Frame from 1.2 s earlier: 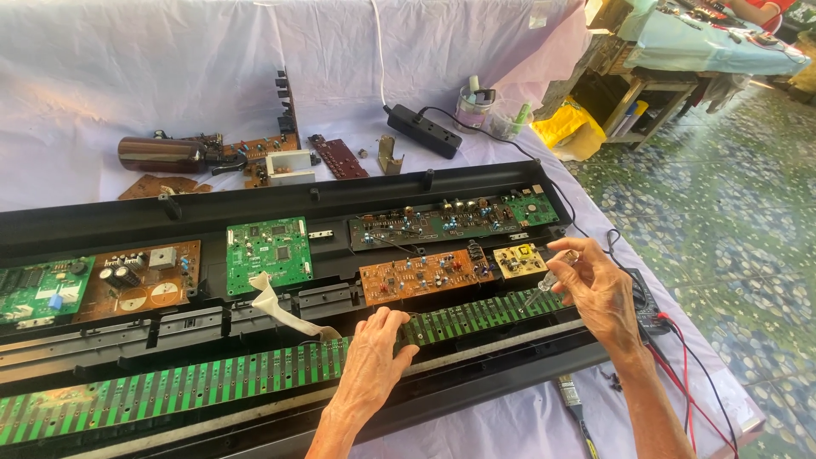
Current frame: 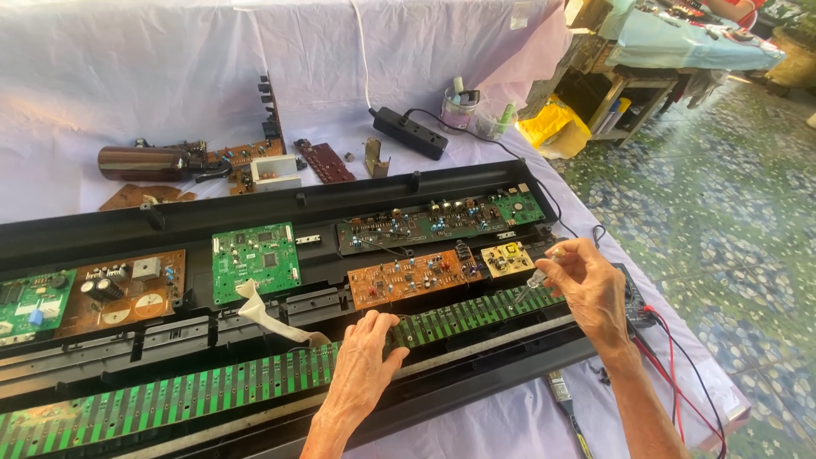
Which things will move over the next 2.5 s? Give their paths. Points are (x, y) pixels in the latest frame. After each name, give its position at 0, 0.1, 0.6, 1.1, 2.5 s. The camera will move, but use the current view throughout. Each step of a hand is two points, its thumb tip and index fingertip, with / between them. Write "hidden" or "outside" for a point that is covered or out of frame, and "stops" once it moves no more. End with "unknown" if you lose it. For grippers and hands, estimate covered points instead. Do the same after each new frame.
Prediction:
clear-handled screwdriver: (539, 275) (544, 275) (572, 314) (565, 311) (458, 325)
right hand: (541, 263)/(551, 258) (555, 259)/(565, 252) (518, 307)/(519, 301) (512, 310)/(519, 305) (407, 337)/(416, 331)

